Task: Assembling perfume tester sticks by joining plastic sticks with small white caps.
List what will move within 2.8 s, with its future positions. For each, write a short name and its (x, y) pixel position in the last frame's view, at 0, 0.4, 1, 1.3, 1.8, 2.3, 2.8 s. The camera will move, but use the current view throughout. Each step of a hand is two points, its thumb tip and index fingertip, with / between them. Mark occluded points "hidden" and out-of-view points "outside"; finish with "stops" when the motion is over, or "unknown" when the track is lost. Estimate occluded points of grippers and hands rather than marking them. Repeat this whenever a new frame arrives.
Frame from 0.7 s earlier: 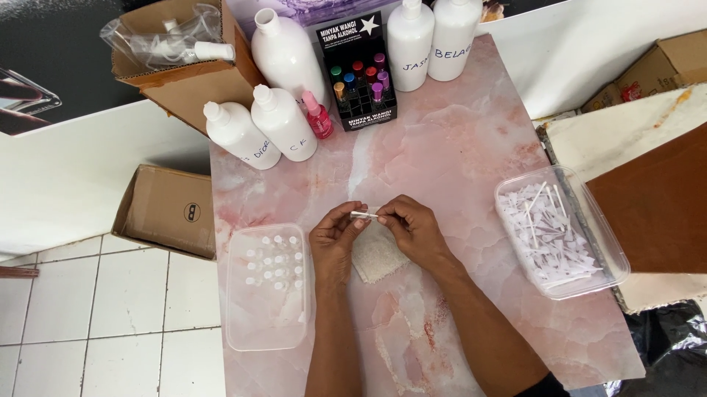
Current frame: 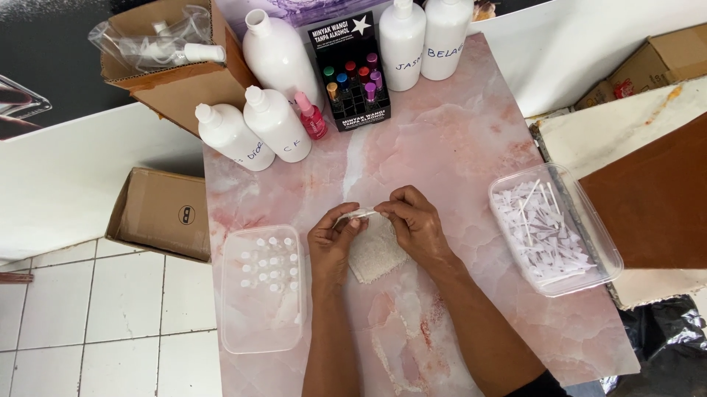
left hand: (359, 217)/(354, 205) (358, 217)/(359, 208) (351, 217)/(348, 206) (348, 214)/(351, 205) (339, 214)/(340, 190) (344, 214)/(350, 205) (331, 210)/(350, 200)

